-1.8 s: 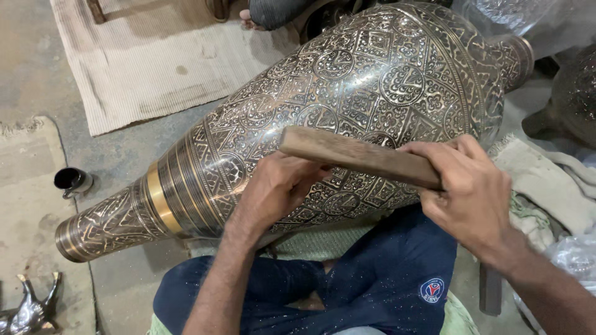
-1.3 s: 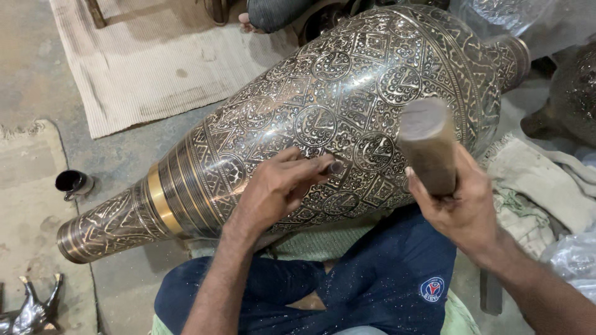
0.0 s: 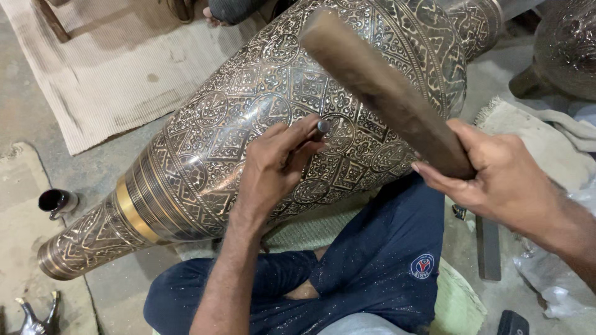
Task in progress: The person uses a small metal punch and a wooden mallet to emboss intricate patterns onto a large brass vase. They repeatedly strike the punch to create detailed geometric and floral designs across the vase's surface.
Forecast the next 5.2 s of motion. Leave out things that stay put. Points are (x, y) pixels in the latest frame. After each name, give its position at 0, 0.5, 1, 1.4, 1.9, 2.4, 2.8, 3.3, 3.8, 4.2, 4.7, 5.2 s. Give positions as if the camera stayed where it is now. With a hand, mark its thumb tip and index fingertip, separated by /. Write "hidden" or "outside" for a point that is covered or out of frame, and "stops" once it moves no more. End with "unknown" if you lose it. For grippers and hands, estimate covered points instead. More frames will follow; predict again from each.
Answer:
wooden stick mallet: (396, 100) (374, 124) (371, 140) (366, 139) (418, 105) (377, 137) (377, 134) (363, 152) (394, 129) (417, 138) (359, 164) (395, 151)
small metal punch: (319, 129) (323, 130) (321, 142) (321, 143) (327, 143) (329, 147) (327, 148) (322, 155) (326, 155) (327, 161) (325, 163) (322, 165)
left hand: (317, 148)/(319, 122) (322, 148)/(322, 121) (318, 149)/(326, 133) (321, 152)/(328, 139) (321, 159)/(327, 137) (320, 161)/(330, 139) (317, 161)/(327, 140) (307, 165)/(325, 153) (308, 169)/(325, 148) (307, 172)/(322, 155) (309, 172)/(322, 163) (300, 176)/(319, 159)
right hand: (421, 175)/(433, 151) (415, 175)/(421, 152) (417, 185)/(425, 161) (416, 185)/(420, 166) (401, 183)/(420, 177) (406, 185)/(415, 168) (403, 188)/(416, 175) (402, 197)/(404, 172) (402, 189)/(411, 171) (398, 195)/(412, 191) (401, 209)/(405, 188) (393, 198)/(402, 178)

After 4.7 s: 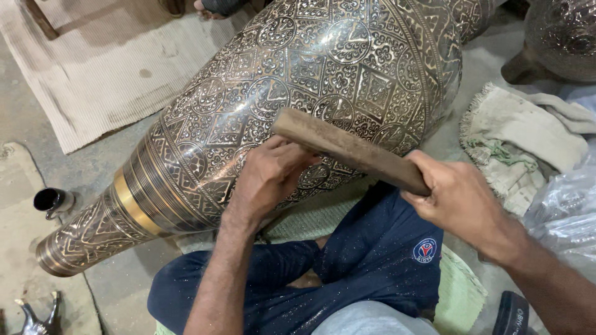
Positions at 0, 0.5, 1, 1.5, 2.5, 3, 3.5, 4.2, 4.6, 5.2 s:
wooden stick mallet: (356, 154) (391, 139) (385, 153) (389, 121) (349, 35) (374, 24) (334, 71) (327, 74) (324, 84) (325, 78)
small metal punch: (322, 153) (319, 156) (221, 133) (233, 83) (270, 95) (266, 93) (274, 96) (273, 99) (267, 104) (270, 105)
left hand: (306, 162)/(320, 152) (297, 168)/(316, 149) (246, 137)/(244, 129) (242, 103)/(225, 62) (268, 114)/(267, 81) (266, 108)/(267, 78) (269, 112)/(273, 87) (269, 115)/(274, 96) (268, 114)/(272, 92) (266, 120)/(271, 96)
right hand: (399, 196)/(403, 175) (391, 186)/(399, 165) (396, 200)/(409, 178) (400, 171)/(411, 149) (379, 114)/(386, 87) (405, 89)/(418, 57) (386, 88)/(386, 72) (391, 90)/(388, 74) (388, 89)/(387, 74) (383, 86)/(385, 75)

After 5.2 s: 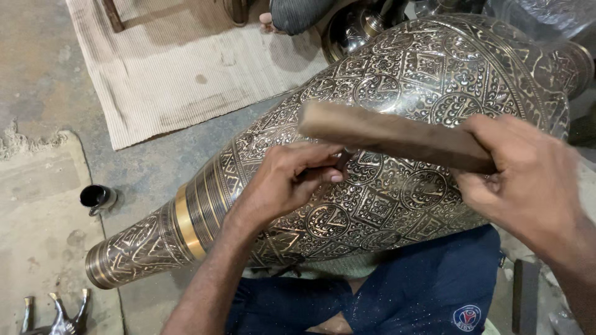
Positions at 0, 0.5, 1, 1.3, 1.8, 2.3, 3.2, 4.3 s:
wooden stick mallet: (400, 137) (402, 144) (457, 115) (403, 155) (443, 135) (437, 158) (398, 172) (419, 154)
small metal punch: (343, 159) (342, 165) (343, 162) (341, 170) (343, 166) (344, 172) hidden (260, 161)
left hand: (337, 174)/(345, 149) (338, 175)/(344, 163) (337, 179)/(344, 161) (336, 182)/(345, 160) (335, 182)/(344, 168) (334, 188)/(343, 170) (331, 193)/(337, 180) (277, 171)/(278, 156)
right hand: (466, 161)/(470, 150) (472, 166)/(474, 160) (446, 173)/(447, 166) (466, 171)/(466, 162) (462, 183)/(475, 169) (458, 191)/(455, 171) (473, 193)/(468, 172) (465, 187)/(465, 172)

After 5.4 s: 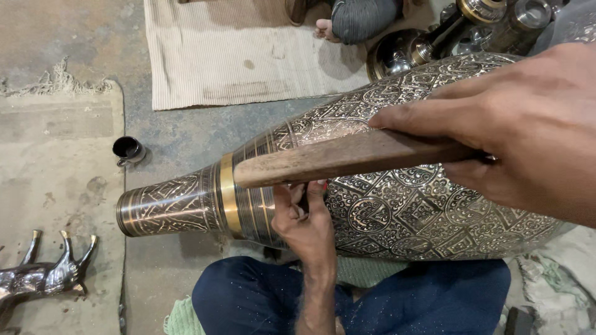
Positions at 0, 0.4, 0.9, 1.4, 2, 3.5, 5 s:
wooden stick mallet: (363, 154) (344, 157) (309, 152) (317, 163) (301, 167) (301, 176) (326, 174)
small metal punch: (306, 194) (306, 193) (308, 191) (313, 196) (314, 199) (320, 200) (325, 201)
left hand: (314, 176)/(295, 167) (319, 176)/(300, 164) (323, 177)/(307, 167) (326, 179)/(313, 173) (327, 181)/(317, 176) (332, 183)/(317, 174) (334, 186)/(322, 175)
right hand: (451, 168)/(378, 119) (421, 143)/(367, 118) (413, 157)/(363, 117) (421, 157)/(367, 127) (403, 170)/(354, 131) (388, 160)/(346, 138) (405, 171)/(373, 144)

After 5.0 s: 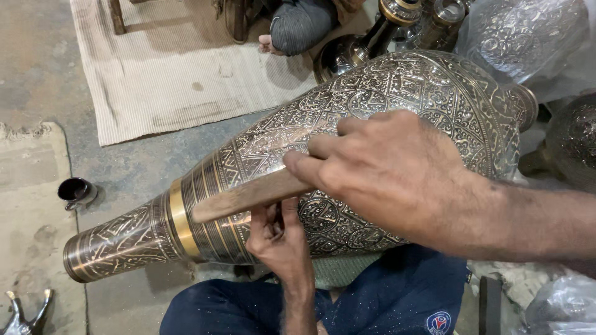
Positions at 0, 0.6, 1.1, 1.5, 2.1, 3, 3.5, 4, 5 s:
wooden stick mallet: (270, 189) (267, 192) (224, 191) (228, 194) (324, 111) (342, 195) (316, 218) (332, 216) (323, 234)
small metal punch: (278, 215) (281, 218) (281, 215) (282, 218) (281, 217) (308, 225) (309, 235) (311, 238) (313, 247)
left hand: (285, 198)/(272, 189) (287, 199)/(281, 192) (290, 200)/(279, 194) (288, 202)/(278, 196) (287, 219)/(272, 204) (319, 208)/(304, 192) (320, 212)/(316, 207) (316, 214)/(315, 210) (319, 223)/(315, 214)
right hand: (344, 174)/(311, 152) (356, 171)/(308, 155) (331, 181)/(286, 151) (336, 175)/(294, 157) (375, 178)/(380, 150) (431, 226)/(420, 177) (422, 210)/(407, 178) (442, 211)/(443, 199) (427, 214)/(425, 196)

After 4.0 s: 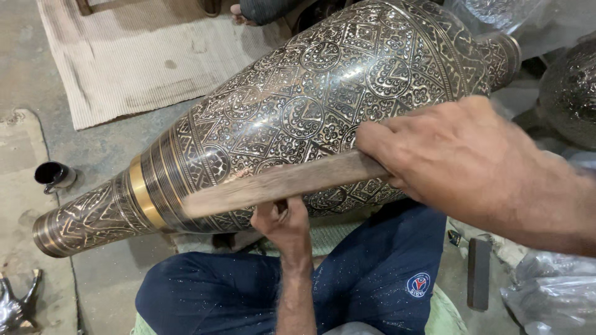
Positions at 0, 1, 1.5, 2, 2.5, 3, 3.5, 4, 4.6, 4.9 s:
wooden stick mallet: (293, 181) (278, 196) (311, 185) (269, 213) (308, 197) (274, 217) (306, 197) (296, 210) (344, 162) (497, 221)
small metal punch: (281, 207) (286, 217) (291, 214) (294, 217) (297, 220) (298, 220) (299, 219) (300, 227) (205, 205) (189, 198)
left hand: (286, 183)/(284, 179) (292, 192)/(287, 183) (302, 186)/(293, 175) (311, 190)/(295, 177) (313, 193)/(295, 181) (315, 188)/(299, 179) (316, 192)/(299, 182) (318, 196)/(300, 188) (222, 198)/(208, 194) (202, 193)/(186, 184)
right hand: (402, 167)/(403, 155) (384, 170)/(380, 151) (414, 171)/(402, 154) (380, 191)/(366, 165) (394, 171)/(388, 159) (380, 189)/(374, 171) (396, 174)/(396, 166) (390, 175)/(386, 169) (414, 173)/(411, 158) (435, 229)/(445, 229)

